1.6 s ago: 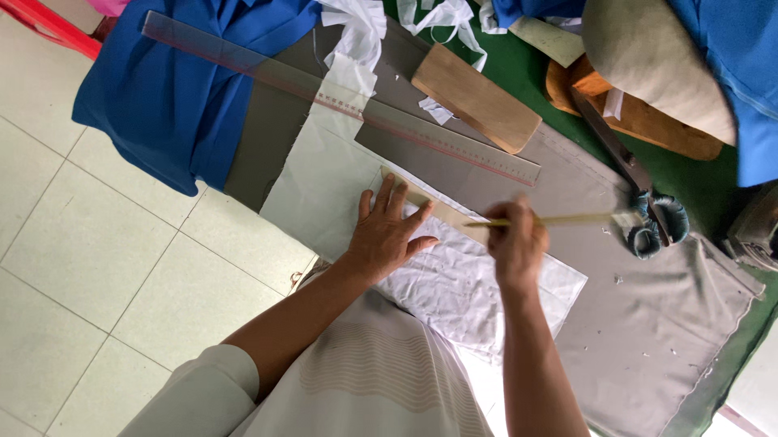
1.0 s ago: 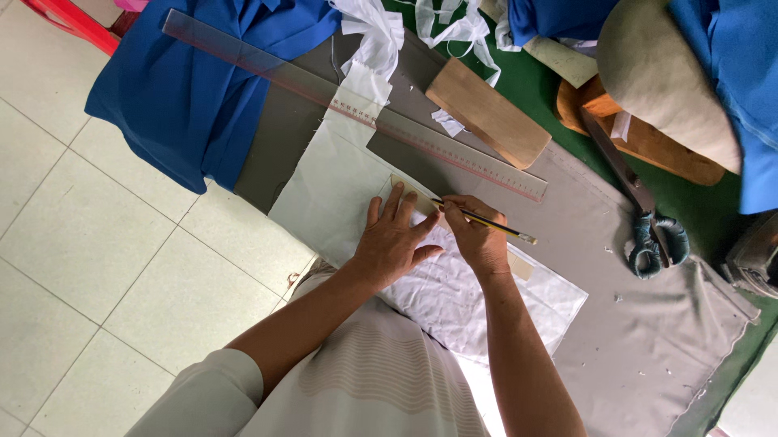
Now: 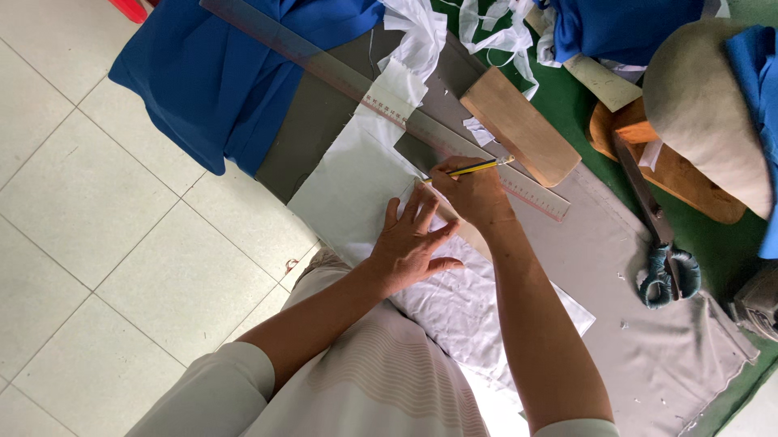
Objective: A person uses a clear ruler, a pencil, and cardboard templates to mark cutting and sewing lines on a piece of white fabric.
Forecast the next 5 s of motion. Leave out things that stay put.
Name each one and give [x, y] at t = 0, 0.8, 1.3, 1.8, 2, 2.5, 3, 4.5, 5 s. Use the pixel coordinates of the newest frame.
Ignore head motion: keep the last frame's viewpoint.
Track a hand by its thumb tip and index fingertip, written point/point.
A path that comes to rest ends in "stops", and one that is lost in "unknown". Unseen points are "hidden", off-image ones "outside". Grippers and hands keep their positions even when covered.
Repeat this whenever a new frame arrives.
yellow and black pencil: [469, 169] [530, 234] [568, 281] [580, 300] [555, 282] [505, 236] [590, 319] [537, 296] [557, 310]
left hand: [465, 272]/[456, 231] [463, 273]/[456, 231] [461, 269]/[453, 231] [461, 268]/[452, 229] [460, 269]/[453, 229] [457, 268]/[453, 229] stops
right hand: [432, 181]/[433, 176] [488, 238]/[488, 237] [531, 276]/[528, 269] [543, 288]/[540, 281] [522, 270]/[520, 265] [472, 229]/[471, 225] [543, 296]/[544, 288] [502, 280]/[499, 270] [518, 293]/[516, 285]

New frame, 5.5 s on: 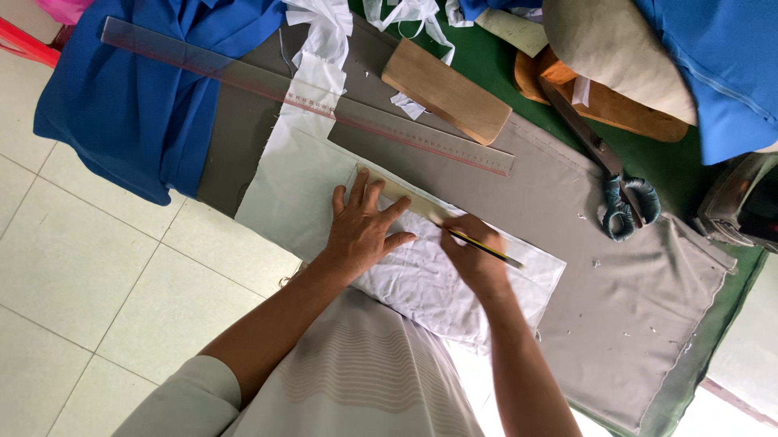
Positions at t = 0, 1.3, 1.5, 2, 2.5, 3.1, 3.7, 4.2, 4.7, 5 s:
yellow and black pencil: [480, 245] [414, 231] [403, 219] [397, 227] [352, 230] [386, 235] [389, 234] [388, 245] [444, 277] [475, 284]
cardboard template strip, red printed on one side: [427, 209] [427, 209] [427, 209] [427, 209] [427, 209] [427, 209] [427, 209] [427, 209] [447, 221] [490, 236]
left hand: [416, 243]/[406, 207] [381, 177]/[382, 195] [383, 176]/[384, 197] [381, 174]/[387, 196] [379, 192]/[393, 200] [380, 193]/[395, 199] [383, 189]/[395, 197] [372, 189]/[378, 195] [379, 193]/[383, 184] [409, 215]/[422, 204]
right hand: [447, 238]/[444, 230] [384, 211]/[383, 204] [374, 200]/[373, 193] [371, 204]/[370, 198] [353, 195]/[350, 189] [372, 208]/[374, 204] [372, 204]/[373, 199] [378, 218]/[378, 211] [440, 249]/[449, 234] [464, 259]/[482, 243]

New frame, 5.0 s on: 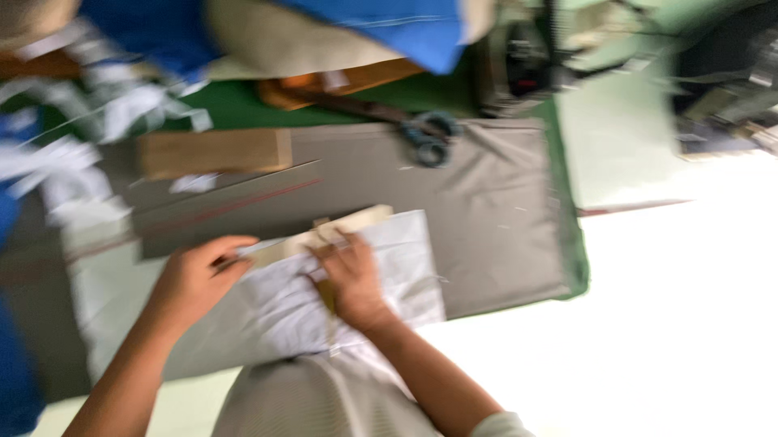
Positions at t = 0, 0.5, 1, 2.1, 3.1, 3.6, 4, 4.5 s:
yellow and black pencil: [326, 285] [344, 256] [361, 260] [403, 263] stops
cardboard template strip, red printed on one side: [316, 238] [281, 223] [311, 247] [338, 235] stops
left hand: [247, 268]/[254, 251] [371, 257]/[419, 246] unknown
right hand: [304, 273]/[307, 251] [299, 218]/[310, 219] [343, 245]/[352, 239] [401, 240]/[403, 232] [407, 240]/[409, 236] stops

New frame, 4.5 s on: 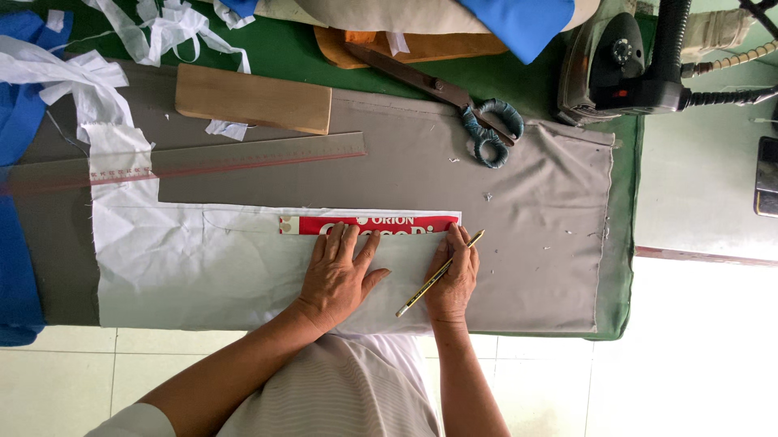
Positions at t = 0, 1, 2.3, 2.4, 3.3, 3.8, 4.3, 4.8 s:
yellow and black pencil: [440, 273] [442, 272] [442, 271] [442, 271] [492, 238] [421, 202] [440, 205] [487, 211]
left hand: [388, 274]/[378, 235] [388, 278]/[378, 237] [403, 277]/[391, 235] [407, 281]/[393, 237] [423, 291]/[406, 237] [425, 292]/[404, 238] [429, 289]/[406, 238] [441, 282]/[418, 233]
right hand: [446, 248]/[449, 243] [447, 249]/[450, 246] [448, 247]/[451, 243] [449, 247]/[450, 242] [447, 209]/[433, 204] [382, 209]/[386, 212] [405, 210]/[408, 213] [441, 214]/[444, 215]

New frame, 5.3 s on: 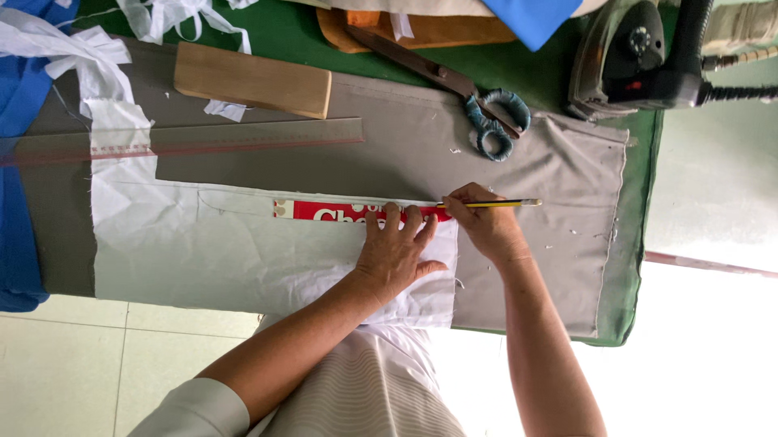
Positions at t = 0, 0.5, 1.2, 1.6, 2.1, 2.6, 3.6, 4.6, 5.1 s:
yellow and black pencil: [490, 204] [514, 208] [395, 191] [513, 198] [513, 239] [496, 247] [494, 253] [456, 265] [451, 251]
left hand: [443, 272]/[430, 224] [444, 273]/[431, 225] [446, 283]/[428, 234] [447, 285]/[431, 225] [427, 234]/[435, 227] [433, 223]/[435, 230] [426, 218]/[438, 231] [407, 219]/[436, 227] [408, 215]/[440, 222]
right hand: [449, 207]/[452, 208] [468, 209]/[470, 209] [360, 205]/[363, 201] [469, 214]/[472, 211] [469, 224]/[470, 215] [462, 230]/[461, 223] [458, 235]/[459, 229] [426, 242]/[426, 233] [412, 235]/[411, 233]

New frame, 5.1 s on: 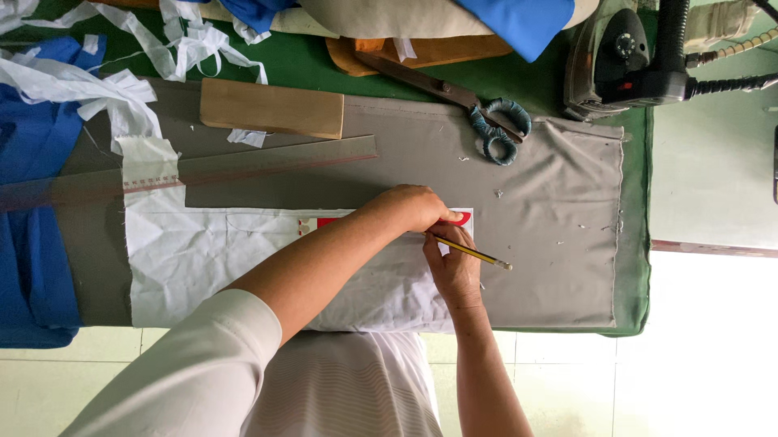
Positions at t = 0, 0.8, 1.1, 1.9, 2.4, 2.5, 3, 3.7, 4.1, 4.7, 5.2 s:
yellow and black pencil: [469, 251] [423, 253] [403, 254] [352, 260] [428, 269] [461, 264] [501, 262] [497, 260] [496, 256] [549, 291] [436, 313]
cardboard template strip, red printed on one side: [384, 223] [384, 223] [384, 223] [384, 223] [384, 223] [384, 223] [384, 223] [384, 223] [384, 223] [365, 174] [356, 171]
left hand: [423, 222]/[454, 226] [338, 236]/[367, 240] [337, 232]/[371, 236] [343, 231]/[374, 234] [336, 229]/[370, 235] [335, 228]/[368, 236] [336, 230]/[365, 233] [426, 237]/[439, 235] [426, 239]/[442, 233] [419, 193]/[430, 186] [303, 308]/[278, 261]
right hand: [431, 240]/[429, 238] [394, 244]/[390, 239] [377, 245]/[373, 239] [319, 246]/[314, 242] [397, 252]/[392, 242] [431, 249]/[427, 241] [465, 239]/[465, 237] [463, 238]/[463, 236] [461, 237]/[462, 235] [526, 248]/[533, 242] [393, 291]/[390, 287]

